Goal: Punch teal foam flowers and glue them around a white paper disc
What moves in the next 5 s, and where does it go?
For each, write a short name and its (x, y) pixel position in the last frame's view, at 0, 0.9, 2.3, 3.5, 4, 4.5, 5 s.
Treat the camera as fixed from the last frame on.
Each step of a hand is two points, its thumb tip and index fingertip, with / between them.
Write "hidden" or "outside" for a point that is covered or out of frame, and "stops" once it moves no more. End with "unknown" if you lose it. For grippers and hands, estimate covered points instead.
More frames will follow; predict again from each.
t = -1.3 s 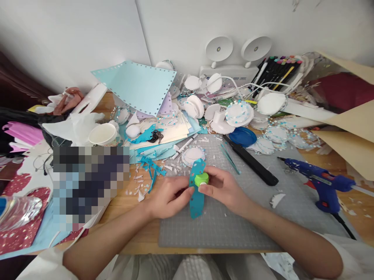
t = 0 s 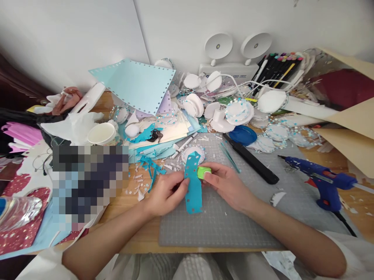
teal punched foam strip: (193, 184) (192, 180) (193, 188) (192, 174) (192, 175) (192, 184) (193, 184)
green craft punch: (204, 173) (201, 179) (200, 188) (200, 182) (201, 184) (197, 190) (200, 181)
left hand: (188, 181)/(179, 192) (189, 179)/(178, 191) (205, 206)/(191, 194) (188, 181)/(179, 191) (199, 194)/(188, 192) (200, 201)/(188, 198) (189, 184)/(180, 193)
right hand: (203, 174)/(197, 171) (195, 188)/(196, 173) (195, 203)/(196, 191) (198, 188)/(196, 179) (197, 197)/(196, 185) (192, 200)/(195, 191) (198, 187)/(197, 179)

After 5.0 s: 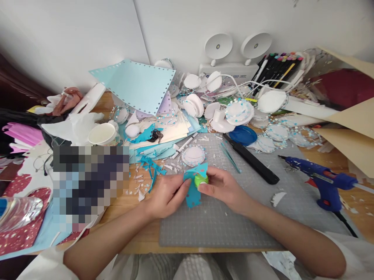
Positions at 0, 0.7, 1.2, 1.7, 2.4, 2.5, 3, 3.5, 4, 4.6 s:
teal punched foam strip: (193, 184) (192, 179) (191, 179) (192, 180) (199, 176) (200, 175) (191, 184) (200, 199) (190, 180) (186, 181)
green craft punch: (200, 181) (203, 176) (205, 175) (204, 177) (199, 186) (199, 186) (199, 190) (199, 189) (199, 189) (201, 178)
left hand: (189, 184)/(180, 194) (187, 178)/(178, 190) (186, 178)/(179, 190) (186, 179)/(178, 190) (188, 182)/(179, 191) (189, 183)/(180, 192) (202, 202)/(192, 193) (200, 207)/(185, 201) (192, 185)/(183, 195) (188, 177)/(180, 197)
right hand: (198, 188)/(197, 180) (201, 177)/(195, 176) (203, 176)/(202, 177) (201, 178)/(200, 176) (194, 199)/(194, 186) (194, 199)/(196, 187) (194, 202)/(194, 189) (195, 206)/(202, 197) (192, 202)/(195, 189) (199, 177)/(196, 177)

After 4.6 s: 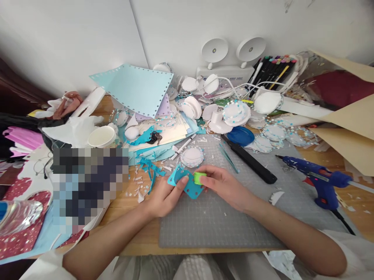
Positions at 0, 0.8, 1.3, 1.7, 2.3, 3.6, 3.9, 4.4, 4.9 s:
teal punched foam strip: (185, 181) (177, 177) (176, 199) (172, 193) (173, 196) (183, 205) (183, 206) (183, 207) (175, 197)
green craft punch: (199, 178) (200, 185) (194, 186) (190, 181) (188, 181) (195, 190) (195, 190) (195, 190) (188, 181)
teal tweezers: (228, 158) (228, 158) (228, 158) (222, 150) (239, 152) (226, 182) (227, 183) (231, 169) (224, 160)
left hand: (187, 178)/(179, 197) (199, 197)/(195, 189) (195, 196)/(197, 182) (195, 190)/(192, 177) (193, 190)/(196, 177) (198, 201)/(201, 189) (198, 201)/(201, 189) (198, 202)/(201, 190) (194, 192)/(198, 180)
right hand: (197, 177)/(194, 177) (195, 194)/(201, 185) (227, 153)/(228, 149) (223, 155)/(221, 152) (232, 155)/(225, 149) (218, 185)/(212, 185) (218, 187)/(212, 187) (230, 169)/(226, 169) (217, 162)/(216, 163)

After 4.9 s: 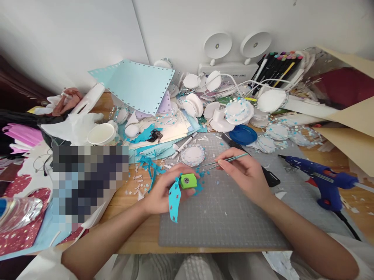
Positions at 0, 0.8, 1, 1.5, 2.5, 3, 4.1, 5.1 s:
teal punched foam strip: (175, 197) (174, 198) (178, 195) (183, 185) (188, 185) (187, 186) (190, 188) (184, 174)
green craft punch: (188, 181) (190, 182) (192, 182) (193, 185) (213, 184) (215, 182) (220, 173) (218, 183)
teal tweezers: (226, 160) (241, 144) (236, 140) (228, 142) stops
left hand: (195, 192)/(199, 180) (198, 195)/(201, 178) (198, 196)/(200, 185) (196, 190)/(190, 191) (189, 175)/(182, 199) (190, 177)/(173, 196) (193, 180)/(177, 195) (195, 181)/(189, 183)
right hand: (218, 161)/(217, 163) (237, 145)/(233, 144) (237, 143)/(234, 142) (197, 198)/(190, 180) (198, 184)/(194, 184) (199, 182)/(203, 187) (208, 169)/(204, 168) (200, 183)/(204, 189)

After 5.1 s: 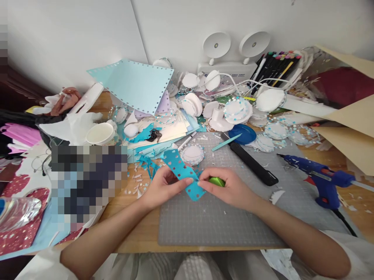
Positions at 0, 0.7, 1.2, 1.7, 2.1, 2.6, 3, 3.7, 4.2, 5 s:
teal punched foam strip: (183, 173) (179, 168) (183, 171) (188, 202) (183, 204) (187, 204) (185, 205) (192, 220) (192, 215) (178, 176)
green craft punch: (217, 182) (210, 165) (204, 184) (201, 183) (202, 183) (202, 184) (202, 185) (198, 193) (196, 190) (208, 165)
left hand: (194, 181)/(188, 183) (186, 177)/(179, 192) (192, 187)/(184, 198) (192, 188)/(183, 197) (192, 187)/(183, 199) (191, 188)/(179, 198) (191, 190)/(179, 197) (199, 208)/(182, 200) (197, 200)/(183, 199) (187, 172)/(179, 188)
right hand: (199, 182)/(203, 189) (209, 171)/(204, 163) (198, 194)/(198, 186) (199, 194)/(197, 183) (196, 198)/(197, 183) (196, 200)/(197, 186) (196, 198)/(197, 187) (191, 202)/(194, 198) (189, 203)/(193, 197) (208, 164)/(201, 166)

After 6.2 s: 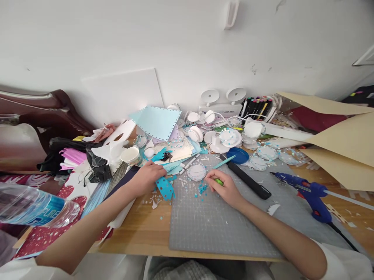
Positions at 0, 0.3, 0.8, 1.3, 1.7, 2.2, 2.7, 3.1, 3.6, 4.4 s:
teal punched foam strip: (164, 187) (155, 146) (160, 152) (154, 155) stops
green craft punch: (218, 182) (219, 181) (222, 178) (218, 182) (222, 179) (224, 176) (226, 173) (226, 173) (226, 173) hidden
teal tweezers: (224, 162) (224, 162) (224, 162) (224, 162) (224, 162) (224, 162) (220, 164) (223, 161) (219, 177) (219, 174)
white paper disc with flower trim: (196, 172) (196, 172) (196, 172) (196, 172) (196, 172) (197, 170) (197, 176) (208, 200) (194, 216) (202, 206)
thin teal foam scrap: (163, 182) (163, 182) (163, 182) (168, 181) (156, 143) stops
left hand: (157, 178)/(164, 178) (145, 142)/(151, 139) (155, 148)/(162, 139) (165, 183)/(168, 183) (153, 151)/(158, 153) (200, 180)/(198, 158) (202, 184)/(199, 166) (216, 217)/(210, 190) (202, 233)/(202, 196) (201, 215)/(202, 188)
right hand: (206, 178)/(207, 181) (207, 177)/(208, 180) (212, 173)/(212, 176) (215, 169)/(212, 174) (219, 167)/(214, 170) (221, 171)/(217, 169) (228, 163)/(220, 160) (228, 158)/(223, 158) (216, 182)/(215, 178) (216, 177)/(214, 174)

